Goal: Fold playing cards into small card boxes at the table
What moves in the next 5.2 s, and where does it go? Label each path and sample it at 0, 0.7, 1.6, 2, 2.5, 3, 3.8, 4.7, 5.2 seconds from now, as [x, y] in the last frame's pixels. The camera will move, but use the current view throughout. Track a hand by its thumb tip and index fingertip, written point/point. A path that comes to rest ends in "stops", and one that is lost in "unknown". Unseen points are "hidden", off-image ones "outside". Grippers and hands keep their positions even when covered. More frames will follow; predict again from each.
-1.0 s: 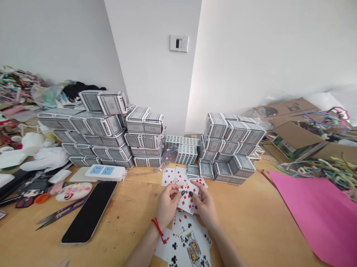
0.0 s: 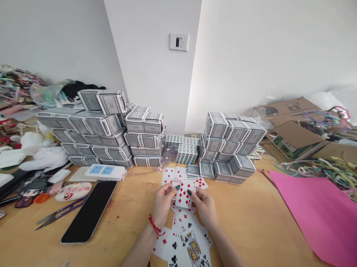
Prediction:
red diamond playing cards (nine on top): [184, 194] [184, 194] [186, 193] [186, 194] [186, 194] [186, 194] [184, 198] [184, 201] [183, 202]
left hand: [178, 189]/[178, 187] [181, 189]/[180, 193] [177, 191]/[182, 190] [177, 192]/[183, 190] [181, 193]/[186, 190] [183, 194]/[184, 190] [180, 190]/[175, 198] [177, 191]/[174, 205] [178, 190]/[174, 202]
right hand: [191, 193]/[191, 200] [191, 191]/[190, 198] [193, 192]/[192, 197] [193, 193]/[190, 197] [193, 193]/[191, 197] [192, 194]/[191, 198] [189, 196]/[189, 201] [187, 200]/[187, 204] [188, 200]/[188, 204]

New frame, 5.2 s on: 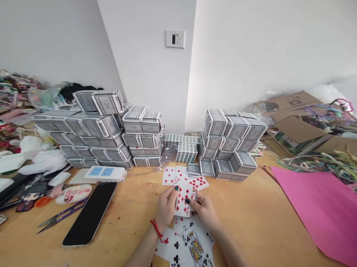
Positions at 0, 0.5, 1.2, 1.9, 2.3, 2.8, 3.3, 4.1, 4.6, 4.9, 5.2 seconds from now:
red diamond playing cards (nine on top): [184, 201] [185, 198] [188, 195] [186, 197] [186, 198] [184, 192] [188, 192] [186, 189] [185, 187] [185, 186] [186, 189]
left hand: [178, 190]/[175, 201] [178, 188]/[174, 203] [183, 194]/[178, 205] [180, 192]/[174, 202] [180, 193]/[174, 203] [178, 190]/[172, 202] [182, 194]/[184, 200] [179, 192]/[183, 194] [180, 189]/[182, 192] [178, 188]/[180, 190] [179, 190]/[181, 195]
right hand: [188, 199]/[189, 203] [188, 197]/[190, 202] [193, 192]/[193, 198] [192, 194]/[191, 200] [191, 195]/[190, 201] [193, 191]/[190, 196] [193, 191]/[192, 195] [192, 192]/[189, 192] [191, 192]/[191, 196] [190, 191]/[190, 194] [191, 193]/[192, 198]

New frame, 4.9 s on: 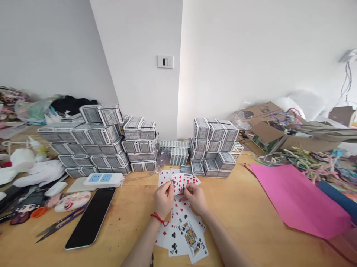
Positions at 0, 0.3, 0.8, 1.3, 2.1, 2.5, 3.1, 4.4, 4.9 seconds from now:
left hand: [173, 185]/[175, 188] [174, 186]/[176, 192] [174, 188]/[175, 190] [173, 187]/[175, 188] [178, 191]/[180, 195] [178, 191]/[179, 194] [177, 190]/[179, 195] [179, 193]/[182, 196] [179, 193]/[182, 194]

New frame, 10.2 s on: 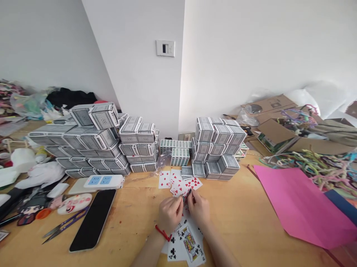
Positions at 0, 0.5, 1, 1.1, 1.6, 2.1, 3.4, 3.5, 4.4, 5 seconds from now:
left hand: [181, 201]/[184, 199] [180, 201]/[184, 198] [180, 200]/[184, 199] [180, 200]/[184, 199] [180, 199]/[183, 198] [179, 199]/[182, 199] [178, 198]/[181, 197] [178, 198]/[181, 197] [171, 192]/[174, 192] [175, 193]/[175, 200]

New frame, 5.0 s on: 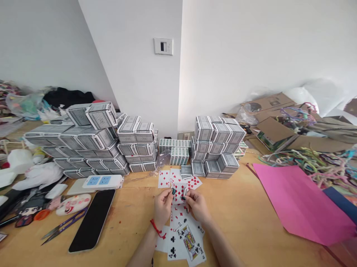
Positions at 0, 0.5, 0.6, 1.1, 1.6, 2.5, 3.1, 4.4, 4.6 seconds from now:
left hand: [174, 192]/[175, 199] [184, 199]/[180, 191] [183, 198]/[180, 191] [180, 197]/[177, 194] [180, 197]/[179, 197] [181, 197]/[179, 198] [180, 195]/[178, 199] [175, 192]/[175, 188] [175, 192]/[175, 190]
right hand: [184, 195]/[187, 200] [181, 200]/[183, 204] [181, 200]/[183, 205] [178, 200]/[180, 206] [178, 201]/[180, 206] [177, 203]/[182, 209] [176, 204]/[181, 209] [187, 190]/[184, 189] [188, 191]/[184, 192]

